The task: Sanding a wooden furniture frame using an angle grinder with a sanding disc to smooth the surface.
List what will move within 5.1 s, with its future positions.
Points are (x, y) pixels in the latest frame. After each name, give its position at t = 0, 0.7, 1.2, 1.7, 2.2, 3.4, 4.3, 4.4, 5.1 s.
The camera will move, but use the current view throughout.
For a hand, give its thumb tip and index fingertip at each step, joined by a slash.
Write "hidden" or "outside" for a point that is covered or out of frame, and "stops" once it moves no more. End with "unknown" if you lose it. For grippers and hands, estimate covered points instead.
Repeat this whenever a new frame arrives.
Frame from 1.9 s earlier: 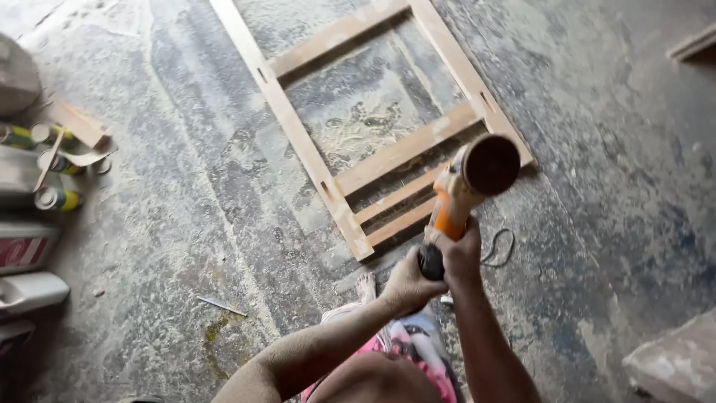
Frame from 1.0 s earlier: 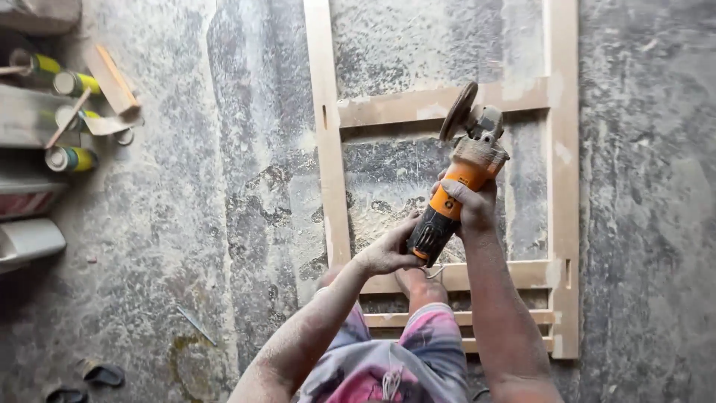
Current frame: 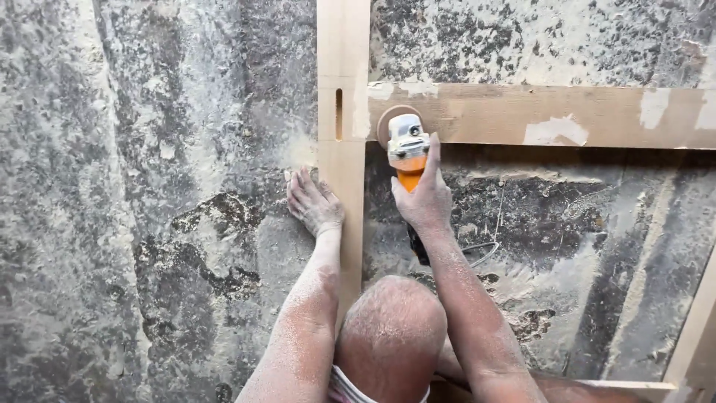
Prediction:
orange and black angle grinder: (411, 171) (397, 173) (401, 153) (389, 142) (413, 128) (402, 143) (413, 176) (437, 184) (463, 169)
right hand: (395, 181)/(436, 136) (385, 179)/(421, 136) (388, 159)/(428, 119) (376, 151)/(411, 103) (399, 134)/(443, 91) (391, 153)/(430, 106) (402, 186)/(437, 144) (425, 193)/(463, 153) (451, 176)/(484, 146)

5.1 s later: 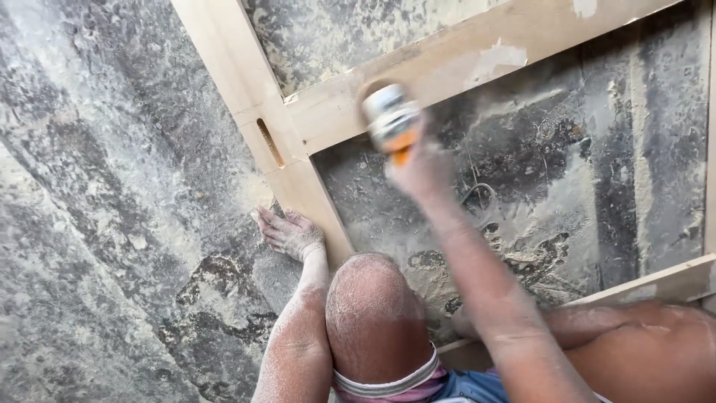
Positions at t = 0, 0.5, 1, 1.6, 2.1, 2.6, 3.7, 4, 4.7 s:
orange and black angle grinder: (401, 146) (461, 123) (368, 137) (351, 128) (442, 83) (429, 92) (353, 119) (351, 113) (374, 117)
right hand: (393, 157)/(410, 115) (453, 137)/(491, 82) (368, 154)/(381, 97) (354, 150)/(361, 94) (437, 100)/(480, 47) (426, 111)/(455, 53) (356, 140)/(367, 97) (351, 140)/(370, 90) (378, 133)/(393, 82)

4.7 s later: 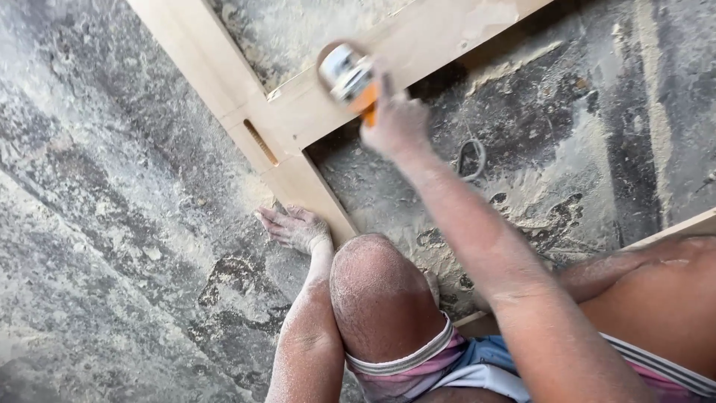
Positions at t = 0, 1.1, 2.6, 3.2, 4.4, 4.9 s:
orange and black angle grinder: (365, 102) (346, 107) (499, 79) (485, 78) (526, 19) (539, 16)
right hand: (371, 118)/(380, 62) (351, 126)/(357, 67) (495, 92)/(529, 33) (485, 91)/(504, 30) (511, 47)/outside (525, 44)/outside

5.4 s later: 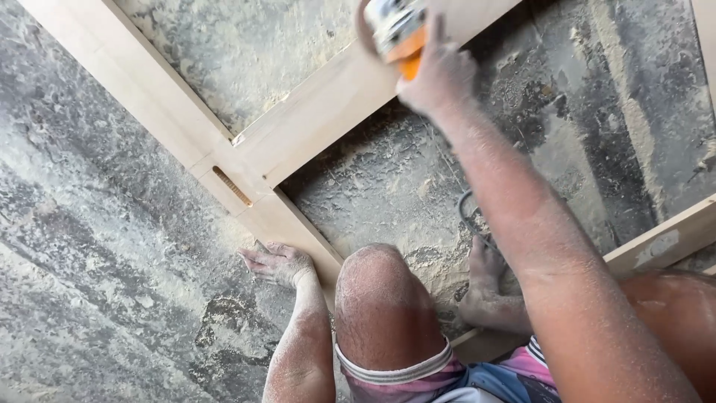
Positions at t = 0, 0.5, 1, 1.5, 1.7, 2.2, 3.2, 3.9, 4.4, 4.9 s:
orange and black angle grinder: (409, 54) (346, 102) (435, 40) (445, 110) (496, 54) (455, 91) outside outside outside outside
left hand: (266, 247)/(240, 251) (266, 245)/(240, 251) (269, 245)/(242, 250) (267, 247)/(240, 252) (266, 246)/(240, 251) (261, 245)/(235, 254) (302, 118)/(266, 108) (320, 76)/(287, 63) (320, 72)/(290, 59) (319, 70)/(292, 55)
right hand: (411, 77)/(432, 11) (359, 125)/(349, 61) (427, 67)/(459, 26) (444, 123)/(457, 68) (481, 77)/(521, 37) (448, 108)/(467, 43) (547, 6)/outside outside outside (581, 3)/outside

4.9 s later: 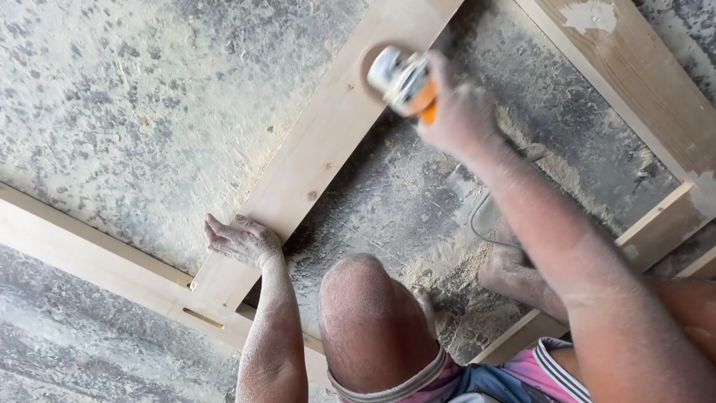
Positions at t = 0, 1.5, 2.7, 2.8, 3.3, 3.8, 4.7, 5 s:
orange and black angle grinder: (423, 102) outside outside outside outside outside (414, 43) outside
left hand: (233, 220)/(207, 216) (269, 172)/(241, 163) stops
right hand: (425, 114)/(425, 57) (524, 17)/outside (481, 3)/outside outside (463, 16)/outside outside (417, 65)/outside (464, 10)/outside

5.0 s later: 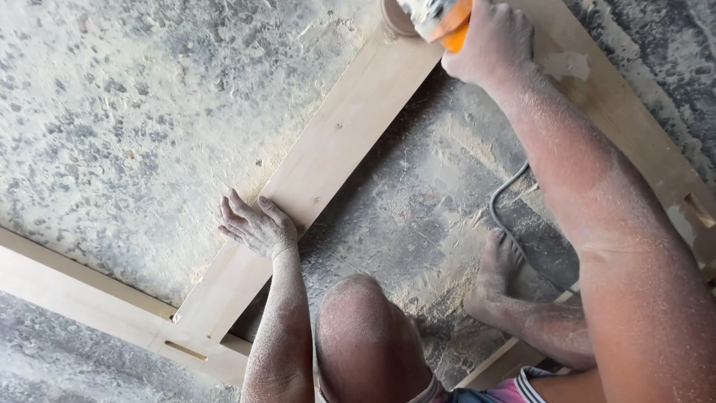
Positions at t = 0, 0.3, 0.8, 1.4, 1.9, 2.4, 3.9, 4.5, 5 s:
orange and black angle grinder: (454, 28) (434, 43) (482, 9) (504, 28) (348, 161) (443, 35) (412, 67) (382, 124) (473, 67)
right hand: (449, 57)/(473, 1) (435, 68)/(451, 16) (474, 38)/outside (490, 61)/(524, 4) (369, 171)/(353, 113) (437, 66)/(467, 3) (413, 91)/(427, 33) (386, 146)/(398, 89) (467, 90)/(490, 22)

